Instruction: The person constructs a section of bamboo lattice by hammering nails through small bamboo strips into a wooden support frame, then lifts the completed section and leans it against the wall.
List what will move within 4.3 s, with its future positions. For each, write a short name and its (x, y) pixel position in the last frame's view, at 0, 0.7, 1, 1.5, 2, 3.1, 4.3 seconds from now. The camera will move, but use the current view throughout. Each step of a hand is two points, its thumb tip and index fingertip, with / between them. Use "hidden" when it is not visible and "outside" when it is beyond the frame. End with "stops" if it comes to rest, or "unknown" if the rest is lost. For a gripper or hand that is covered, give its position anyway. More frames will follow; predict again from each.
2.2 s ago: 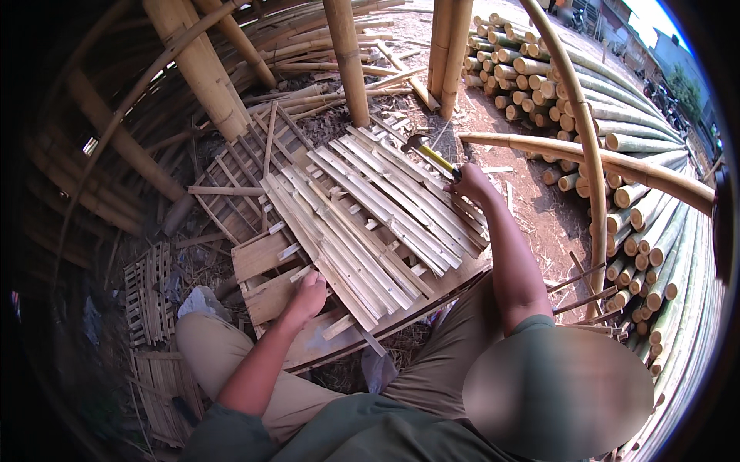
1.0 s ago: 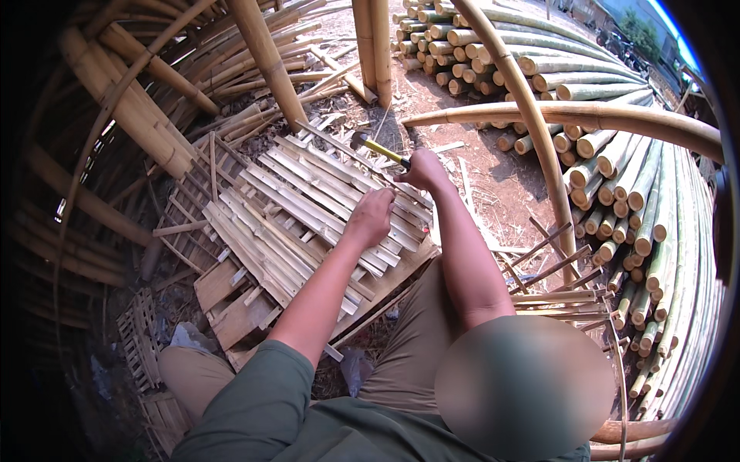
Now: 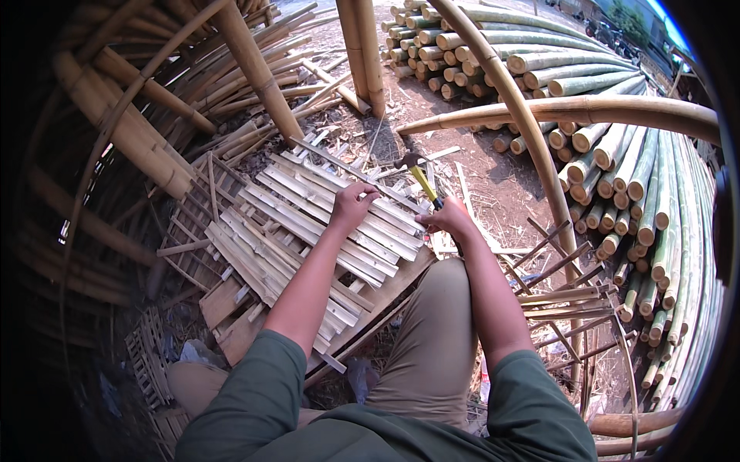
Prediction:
right hand: (418, 220)/(434, 218) (420, 220)/(438, 224) (420, 222)/(437, 224) (421, 227)/(437, 223) (421, 229)/(438, 222) (422, 230)/(437, 224) (431, 212)/(447, 222)

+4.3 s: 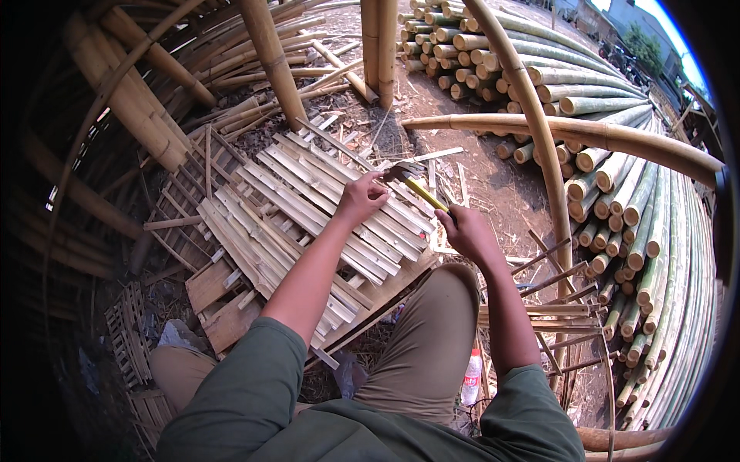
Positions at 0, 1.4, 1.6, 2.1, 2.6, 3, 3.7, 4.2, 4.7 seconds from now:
left hand: (388, 195)/(382, 175) (386, 196)/(379, 172) (389, 196)/(383, 171) (387, 197)/(378, 169) (390, 196)/(383, 171) (386, 196)/(387, 171) (375, 190)/(359, 178) (360, 185)/(356, 176) (360, 183)/(355, 175)
right hand: (438, 213)/(452, 225) (434, 222)/(448, 233) (436, 216)/(446, 227) (435, 217)/(445, 229) (423, 214)/(442, 222) (423, 225)/(443, 225) (419, 223)/(441, 222) (437, 212)/(447, 221) (442, 221)/(455, 231)

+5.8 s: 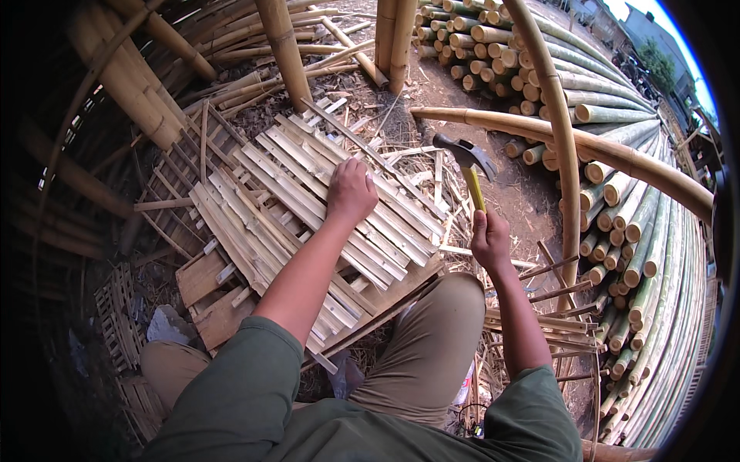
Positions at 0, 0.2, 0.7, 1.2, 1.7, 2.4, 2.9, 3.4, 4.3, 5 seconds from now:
yellow-handled claw hammer: (473, 185) (440, 203) (434, 195) (431, 195) (437, 183) (430, 201) (432, 205) (446, 190) (423, 196) (418, 211)
left hand: (369, 177)/(363, 172) (371, 175)/(366, 172) (370, 174)/(365, 172) (372, 170)/(366, 171) (372, 170)/(368, 172) (370, 172)/(367, 172) (371, 173)/(366, 172) (369, 172)/(363, 160) (360, 168)/(351, 153) (360, 166)/(353, 150)
right hand: (473, 212)/(476, 222) (457, 228)/(468, 235) (455, 216)/(466, 227) (452, 215)/(464, 224) (458, 206)/(469, 219) (451, 221)/(463, 234) (452, 226)/(463, 236) (461, 217)/(471, 226) (448, 216)/(463, 222) (441, 228)/(455, 231)

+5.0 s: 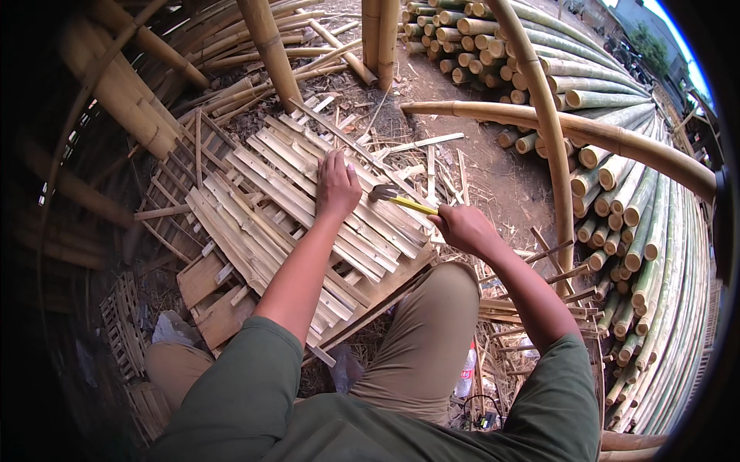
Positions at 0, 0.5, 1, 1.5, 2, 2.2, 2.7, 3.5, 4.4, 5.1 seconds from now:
yellow-handled claw hammer: (409, 203) (426, 179) (432, 196) (427, 194) (429, 195) (434, 176) (413, 206) (432, 161) (454, 169) (444, 174)
slatted bamboo lattice panel: (309, 216) (309, 216) (309, 216) (309, 216) (309, 216) (309, 216) (309, 216) (309, 216) (293, 226) (291, 228)
left hand: (350, 162)/(343, 146) (353, 165)/(343, 150) (354, 161)/(346, 150) (356, 162)/(349, 151) (354, 163)/(347, 153) (361, 168)/(349, 157) (352, 162)/(348, 157) (350, 207)/(341, 178) (272, 295)/(247, 278) (270, 291)/(247, 276)
right hand: (432, 219)/(448, 221) (450, 198)/(465, 207) (450, 217)/(462, 220) (452, 205)/(462, 213) (447, 213)/(458, 221) (451, 205)/(460, 218) (435, 225)/(445, 232) (420, 184)/(432, 195) (426, 194)/(441, 193) (420, 193)/(435, 198)

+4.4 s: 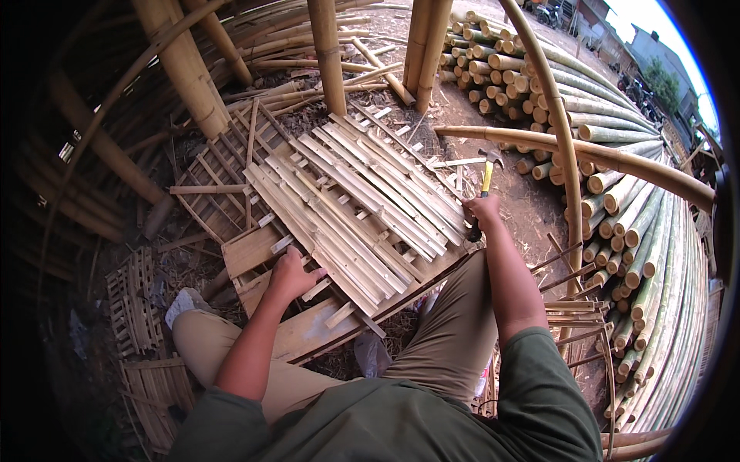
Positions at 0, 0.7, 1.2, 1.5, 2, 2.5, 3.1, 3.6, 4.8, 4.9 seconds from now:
yellow-handled claw hammer: (486, 181) (479, 183) (473, 187) (483, 180) (492, 169) (489, 169) (486, 173) (472, 172) (440, 171) (435, 168)
left hand: (326, 273)/(299, 256) (321, 270)/(296, 256) (321, 264)/(291, 260) (317, 261)/(296, 253) (318, 258)/(308, 263) (305, 261)/(300, 248) (290, 243)/(294, 240) (281, 257)/(287, 250) (361, 208)/(355, 202) (369, 196)/(358, 184)
right hand: (461, 201)/(473, 201) (458, 199)/(469, 203) (456, 200)/(469, 204) (462, 197)/(472, 200) (470, 185)/(479, 187) (467, 184)/(480, 190) (464, 189)/(479, 194) (454, 193)/(467, 196) (434, 200)/(448, 199) (432, 199)/(447, 198)

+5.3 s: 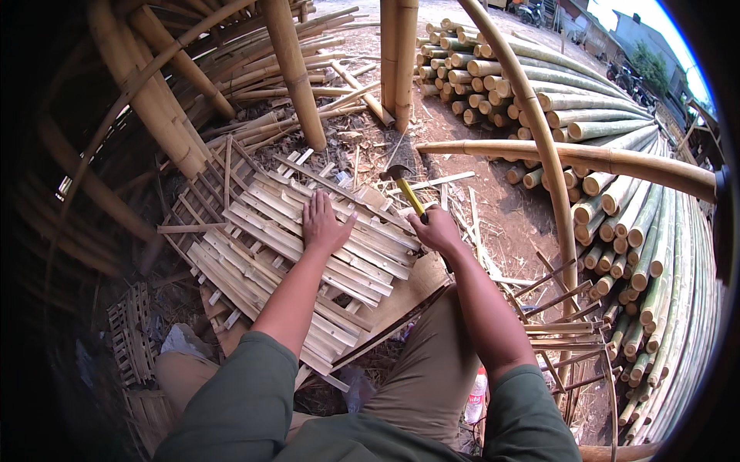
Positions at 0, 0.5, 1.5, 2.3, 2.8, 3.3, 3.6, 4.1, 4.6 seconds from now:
yellow-handled claw hammer: (410, 195) (411, 225) (423, 211) (425, 210) (462, 181) (412, 208) (406, 203) (410, 203) (419, 187)
right hand: (408, 218)/(425, 226) (435, 236)/(450, 239) (440, 229)/(455, 234) (441, 225)/(455, 230) (455, 206)/(458, 217) (430, 224)/(446, 232) (429, 218)/(446, 223) (432, 220)/(448, 228) (432, 214)/(445, 219)

